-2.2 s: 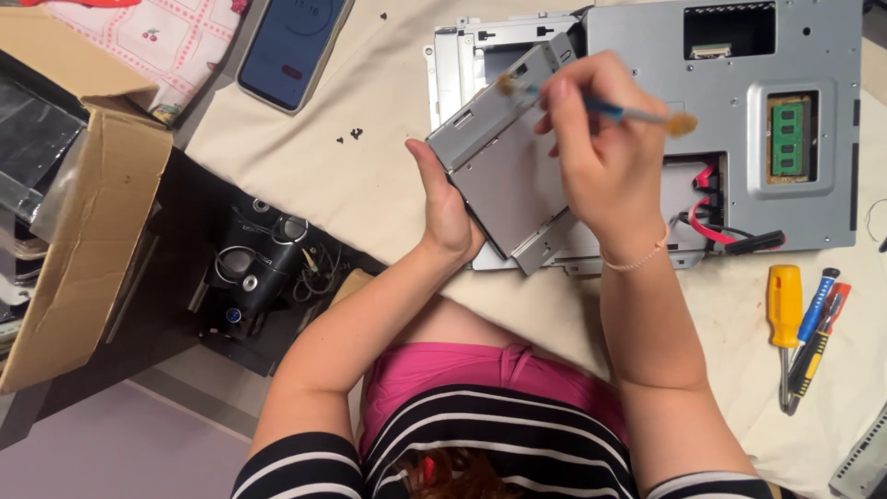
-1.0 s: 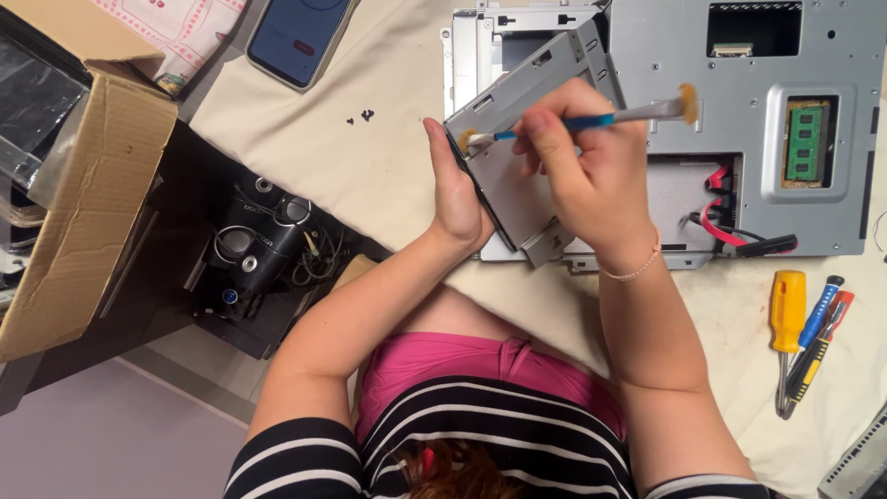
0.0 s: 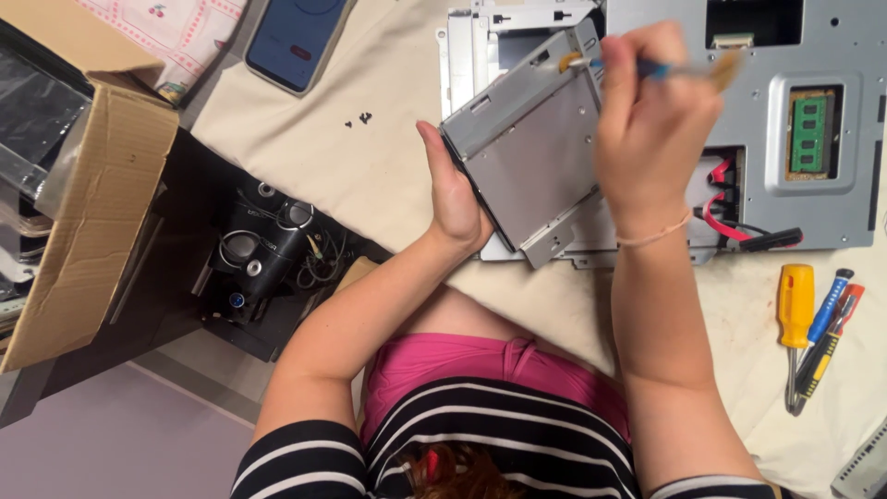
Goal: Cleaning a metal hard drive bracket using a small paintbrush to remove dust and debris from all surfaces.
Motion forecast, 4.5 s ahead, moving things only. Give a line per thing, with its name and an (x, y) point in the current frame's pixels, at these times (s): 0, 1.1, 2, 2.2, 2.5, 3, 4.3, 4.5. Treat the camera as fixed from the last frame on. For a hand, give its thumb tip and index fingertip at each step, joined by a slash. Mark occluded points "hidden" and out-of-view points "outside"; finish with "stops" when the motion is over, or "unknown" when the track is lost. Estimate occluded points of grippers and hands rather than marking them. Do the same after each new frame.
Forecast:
blue double-ended paintbrush: (649, 68) (685, 88) (576, 141) (590, 126) (646, 86) (686, 66) (596, 134) (590, 145)
left hand: (417, 125)/(506, 96) (420, 126)/(510, 99) (419, 129)/(502, 172) (420, 129)/(515, 121) (422, 131)/(509, 104) (420, 132)/(505, 103) (419, 124)/(518, 110) (418, 122)/(517, 127)
right hand: (626, 35)/(618, 63) (661, 64)/(641, 80) (538, 129)/(524, 143) (555, 109)/(543, 116) (615, 65)/(604, 80) (665, 38)/(650, 47) (565, 122)/(548, 128) (552, 135)/(540, 157)

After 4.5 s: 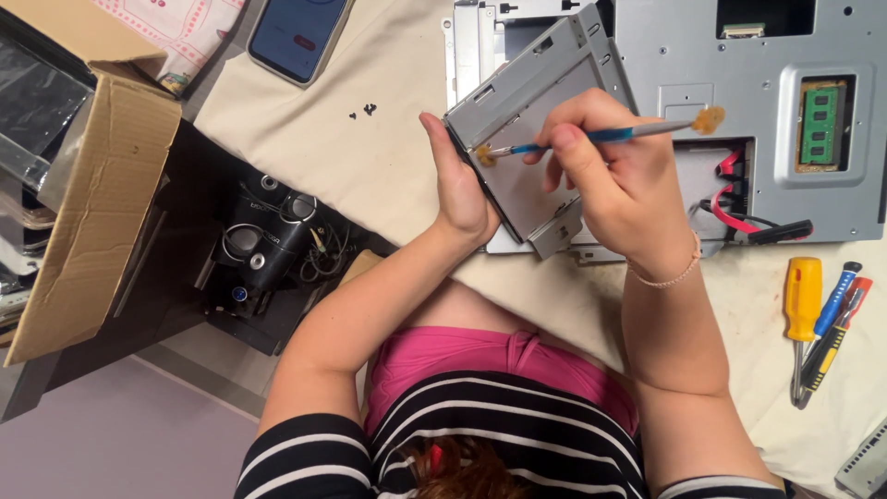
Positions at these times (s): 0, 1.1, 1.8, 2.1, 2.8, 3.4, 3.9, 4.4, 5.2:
silver drive in metal bracket: (536, 133) (538, 132) (541, 134) (543, 129) (541, 134) (542, 129) (517, 124) (505, 120) (568, 105)
blue double-ended paintbrush: (599, 136) (602, 242) (728, 158) (642, 217) (699, 136) (590, 175) (647, 134) (647, 193) (885, 144)
left hand: (422, 114)/(523, 119) (413, 116)/(491, 84) (416, 117)/(498, 85) (417, 117)/(495, 84) (419, 117)/(506, 86) (414, 109)/(505, 90) (416, 73)/(511, 66) (481, 103)/(450, 19) (529, 164)/(540, 123)
right hand: (560, 126)/(548, 149) (573, 232)/(553, 242) (706, 133)/(665, 161) (619, 194)/(593, 216) (683, 114)/(644, 127) (568, 147)/(543, 162) (536, 214)/(592, 167) (561, 196)/(618, 235) (826, 170)/(863, 155)

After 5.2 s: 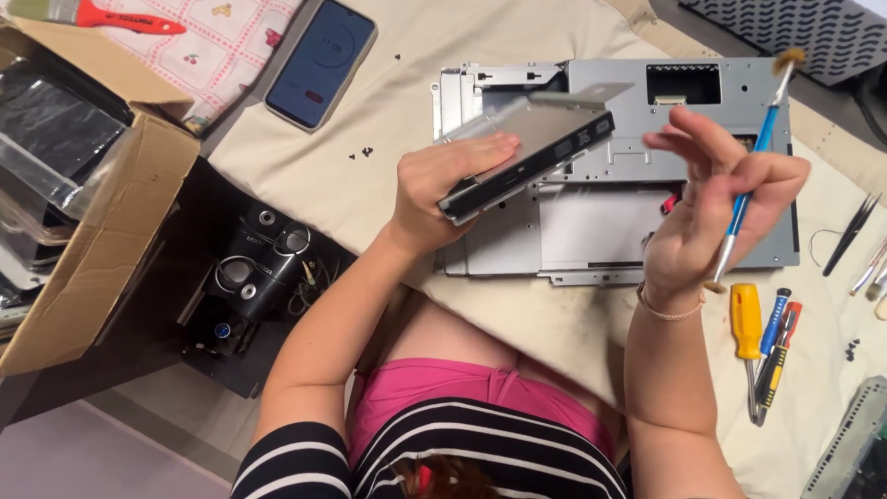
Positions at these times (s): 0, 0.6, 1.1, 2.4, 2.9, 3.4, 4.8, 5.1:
silver drive in metal bracket: (531, 143) (521, 152) (517, 152) (515, 152) (512, 150) (511, 143) (524, 161) (525, 156)
blue double-ended paintbrush: (753, 169) (743, 190) (729, 143) (607, 226) (541, 203) (560, 189) (531, 228) (760, 177)
left hand: (503, 187)/(510, 157) (497, 176)/(502, 152) (498, 185)/(501, 158) (515, 192)/(514, 165) (512, 187)/(512, 162) (507, 182)/(512, 156) (527, 187)/(530, 177) (518, 188)/(520, 166)
right hand: (718, 189)/(741, 178) (692, 137)/(706, 138) (649, 140)/(634, 134) (523, 184)/(521, 181) (524, 209)/(510, 191) (525, 203)/(511, 179) (552, 204)/(552, 189) (714, 163)/(671, 147)

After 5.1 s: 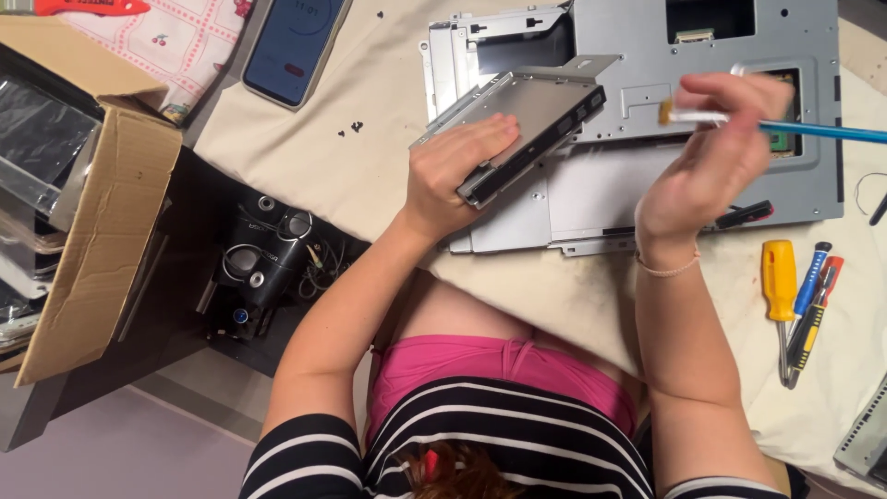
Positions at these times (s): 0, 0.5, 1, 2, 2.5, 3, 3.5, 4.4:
silver drive in metal bracket: (520, 122) (516, 125) (518, 125) (518, 121) (510, 118) (505, 113) (508, 113) (484, 136)
blue double-ended paintbrush: (797, 129) (729, 138) (737, 121) (592, 229) (605, 249) (583, 244) (696, 143) (557, 149)
left hand: (513, 159)/(515, 134) (513, 156)/(515, 136) (516, 158)/(519, 138) (523, 169)/(523, 138) (505, 182)/(508, 128) (507, 176)/(500, 122) (502, 142)/(494, 118) (348, 105)/(435, 64)
right hand: (740, 115)/(688, 99) (604, 101)/(598, 96) (597, 98)/(599, 112) (501, 186)/(497, 180) (514, 197)/(493, 184) (509, 203)/(506, 195) (637, 96)/(638, 91) (574, 177)/(561, 152)

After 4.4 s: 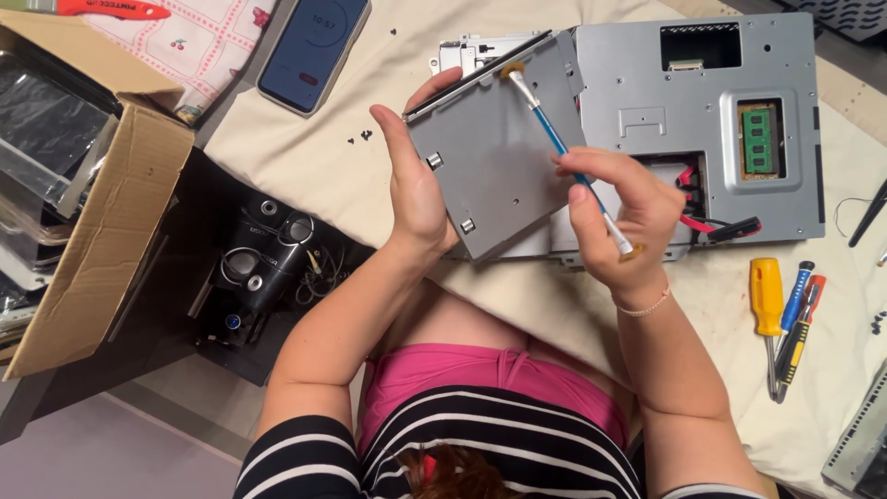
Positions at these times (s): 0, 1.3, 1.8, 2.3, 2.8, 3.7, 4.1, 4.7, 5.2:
silver drive in metal bracket: (499, 143) (513, 148) (509, 152) (479, 135) (445, 116) (426, 111) (434, 116) (457, 123) (459, 122)
blue double-ended paintbrush: (568, 157) (513, 217) (535, 242) (535, 276) (531, 279) (558, 239) (553, 270) (619, 187) (560, 244)
left hand: (373, 107)/(456, 74) (400, 108)/(478, 86) (403, 104)/(482, 85) (363, 96)/(438, 65) (301, 97)/(373, 47) (279, 115)/(344, 44) (289, 121)/(353, 51) (319, 125)/(390, 61) (321, 130)/(391, 64)
right hand: (583, 183)/(572, 160) (527, 244)/(508, 230) (547, 258)/(527, 249) (546, 284)/(530, 282) (550, 283)/(528, 285) (570, 247)/(548, 238) (561, 272)/(542, 278) (626, 197)/(603, 192) (575, 248)/(550, 249)

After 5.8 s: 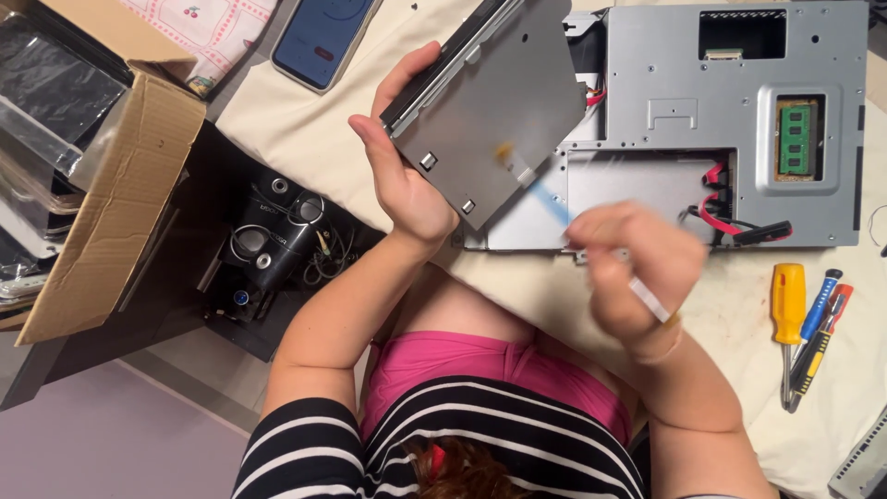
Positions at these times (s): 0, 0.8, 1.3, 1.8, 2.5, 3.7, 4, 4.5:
silver drive in metal bracket: (489, 111) (496, 118) (511, 117) (517, 124) (525, 132) (529, 135) (541, 143) (521, 122)
blue double-ended paintbrush: (585, 236) (609, 201) (657, 178) (578, 253) (572, 268) (647, 189) (758, 144) (714, 179)
left hand: (351, 116)/(431, 52) (369, 120)/(444, 61) (381, 122)/(467, 70) (388, 139)/(470, 83) (417, 153)/(489, 99) (395, 129)/(483, 87) (395, 124)/(492, 81) (402, 87)/(454, 50)
right hand: (603, 239)/(576, 240) (626, 212)/(599, 206) (672, 194)/(650, 184) (600, 258)/(577, 253) (596, 279)/(570, 272) (664, 194)/(645, 189) (763, 169)/(761, 156) (713, 204)/(699, 191)

